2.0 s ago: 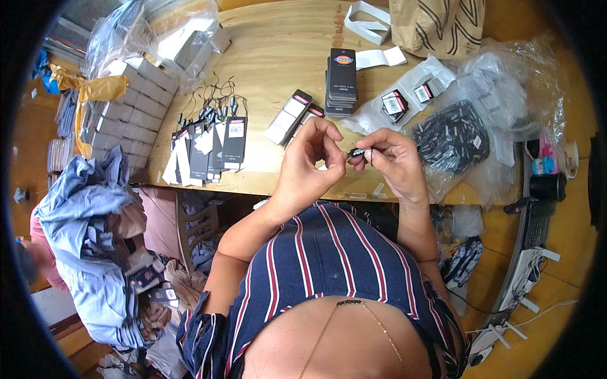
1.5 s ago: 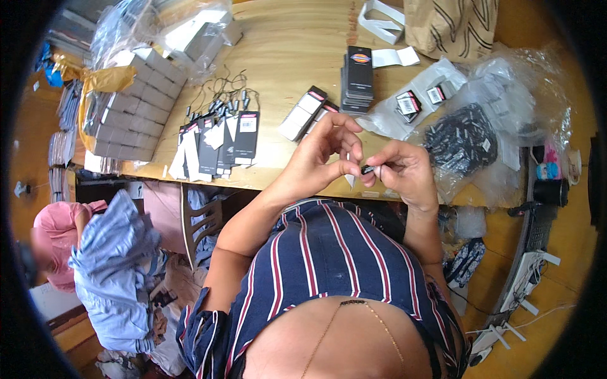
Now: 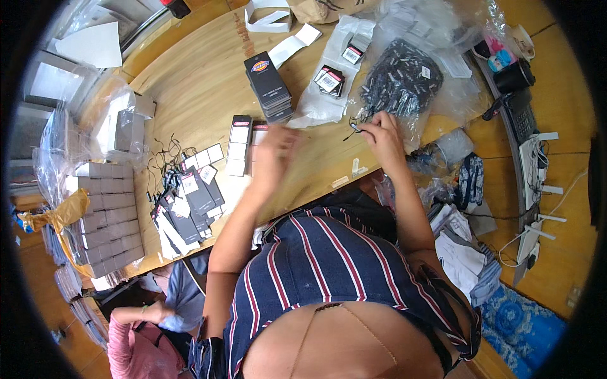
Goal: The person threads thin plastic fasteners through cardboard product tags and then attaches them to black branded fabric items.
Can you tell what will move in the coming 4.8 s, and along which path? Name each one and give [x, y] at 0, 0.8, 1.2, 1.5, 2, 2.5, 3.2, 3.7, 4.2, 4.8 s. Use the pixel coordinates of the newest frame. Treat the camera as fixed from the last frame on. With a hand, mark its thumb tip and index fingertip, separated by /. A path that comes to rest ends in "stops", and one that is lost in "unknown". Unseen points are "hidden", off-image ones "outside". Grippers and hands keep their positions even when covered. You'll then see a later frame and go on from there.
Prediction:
black string fastener: [357, 127] [353, 119] [384, 112] [381, 108] [372, 134] [362, 104] [340, 116] [352, 126] hidden hidden
small barcode tag: [328, 81] [328, 81] [328, 81] [323, 79] [315, 74] [344, 89] [329, 122] [333, 136] [314, 130] [304, 158]
black Dickies tag: [267, 79] [267, 79] [267, 79] [267, 79] [267, 79] [267, 79] [267, 79] [263, 71] [316, 113] [299, 162]
left hand: [286, 144]/[289, 132] [325, 131]/[322, 127] [343, 136]/[338, 128] [329, 90]/[316, 76] [319, 76]/[306, 69] [339, 88]/[337, 82] [324, 118]/[326, 112] [256, 67]/[242, 48] [298, 125]/[306, 109] [277, 135]/[274, 122]
right hand: [368, 134]/[365, 126] [377, 125]/[374, 119] [393, 109]/[391, 106] [374, 116]/[375, 113] [368, 117]/[367, 115] [353, 95]/[355, 94] [340, 115]/[342, 114] [343, 130]/[347, 127] [326, 122]/[335, 118] [316, 150]/[323, 145]

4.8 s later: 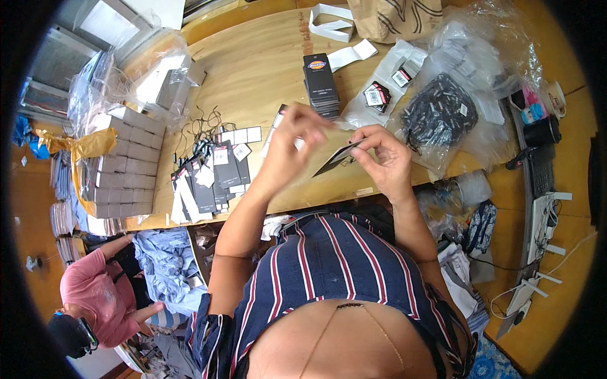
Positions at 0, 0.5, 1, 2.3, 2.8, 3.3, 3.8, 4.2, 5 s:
black string fastener: hidden hidden hidden [315, 165] [333, 165] [350, 151] [347, 160] [316, 183] [206, 164]
small barcode tag: [341, 156] [339, 162] [335, 150] [308, 176] [319, 176] [350, 158] hidden hidden [223, 193]
black Dickies tag: [336, 159] [333, 168] [331, 148] [307, 190] [286, 134] hidden hidden hidden [233, 196]
long tag with white labels: [275, 128] [275, 132] [330, 145] [293, 207] [296, 152] [309, 168] [323, 185] [295, 203] hidden
left hand: [321, 131]/[321, 118] [276, 112]/[270, 112] [325, 149]/[329, 140] [250, 138]/[259, 135] [270, 153]/[272, 143] [336, 161]/[335, 152] [339, 167]/[334, 144] [314, 186]/[312, 162] [212, 161]/[214, 152]
right hand: [354, 152]/[361, 149] [349, 159]/[356, 157] [345, 151]/[352, 147] [317, 172]/[314, 155] [339, 167]/[331, 156] [360, 148]/[352, 147] [354, 158]/[351, 154] [322, 175]/[318, 173] [293, 158]/[290, 149]

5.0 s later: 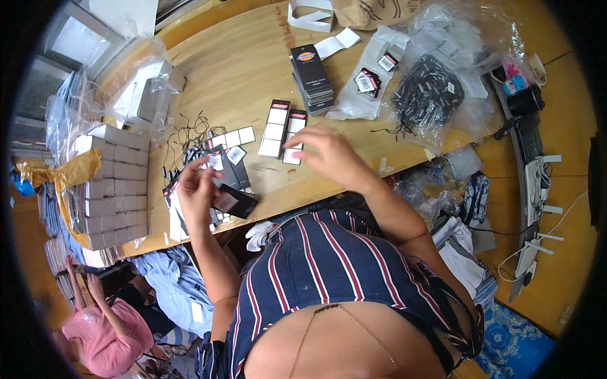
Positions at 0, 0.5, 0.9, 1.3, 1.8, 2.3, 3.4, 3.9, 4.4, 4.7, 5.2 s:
small barcode tag: [224, 201] [211, 162] stops
black Dickies tag: [235, 202] [223, 174] stops
black string fastener: [384, 131] [386, 129] [380, 133] [371, 143] [349, 158] [336, 159] [412, 101] [400, 91] [385, 92] [377, 97] [402, 106]
small barcode tag: [365, 82] [365, 82] [365, 82] [365, 82] [365, 82] [365, 82] [364, 86] [376, 92] [363, 101] [359, 109] [377, 117]
black Dickies tag: [310, 68] [310, 68] [310, 68] [310, 68] [310, 68] [310, 68] [310, 68] [310, 68] [310, 68] [310, 68] [300, 60]
left hand: [208, 168]/[208, 159] [275, 109]/[272, 106] [365, 142]/[364, 134] [349, 152]/[348, 148] [314, 177]/[312, 172] [292, 187]/[290, 179] [361, 85]/[355, 77] [369, 90]/[368, 80] [353, 98]/[359, 88] [347, 98]/[351, 89] [293, 51]/[282, 38]
right hand: [296, 153]/[292, 144] [394, 136]/[389, 132] [382, 151]/[375, 139] [377, 152]/[370, 142] [371, 153]/[364, 144] [361, 153]/[356, 144] [388, 103]/[392, 103] [380, 88]/[384, 87] [368, 99]/[374, 97] [366, 104]/[372, 102] [380, 112]/[388, 108]

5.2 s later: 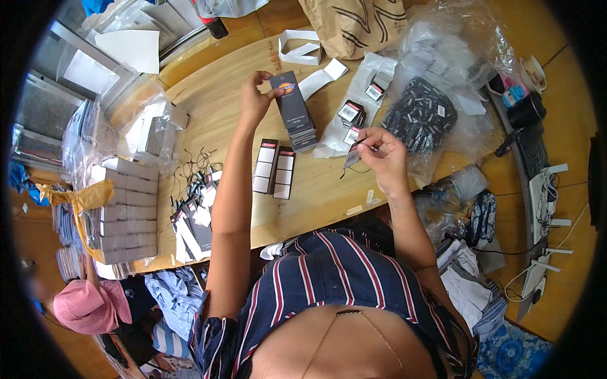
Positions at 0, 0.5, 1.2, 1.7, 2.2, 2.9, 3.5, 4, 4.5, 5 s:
black string fastener: [370, 146] hidden hidden hidden hidden hidden hidden [301, 199] [278, 206] [275, 203]
small barcode tag: [353, 155] [338, 148] [328, 185] [296, 185] [313, 175] [316, 180] [318, 184] [279, 216] hidden hidden
black Dickies tag: [289, 98] [339, 126] [323, 194] [296, 189] [312, 175] [337, 161] [324, 187] [289, 221] [269, 228] hidden
long tag with white labels: [264, 165] [264, 165] [265, 165] [276, 171] [308, 175] [346, 165] [314, 196] [270, 236] [267, 234] hidden
left hand: [281, 90]/[270, 77] [329, 139]/[330, 125] [273, 147]/[254, 136] [275, 155]/[272, 151] [299, 185]/[300, 178] [334, 182]/[342, 174] [304, 173]/[305, 172] [223, 193]/[227, 191] [251, 213]/[253, 203] [266, 211]/[254, 199]
right hand: [357, 149]/[365, 145] [346, 136]/[357, 130] [336, 178]/[343, 172] [308, 182]/[315, 177] [316, 179]/[325, 173] [346, 171]/[355, 164] [325, 179]/[319, 166] [294, 204]/[292, 189] [282, 207]/[275, 202] [281, 197]/[277, 197]

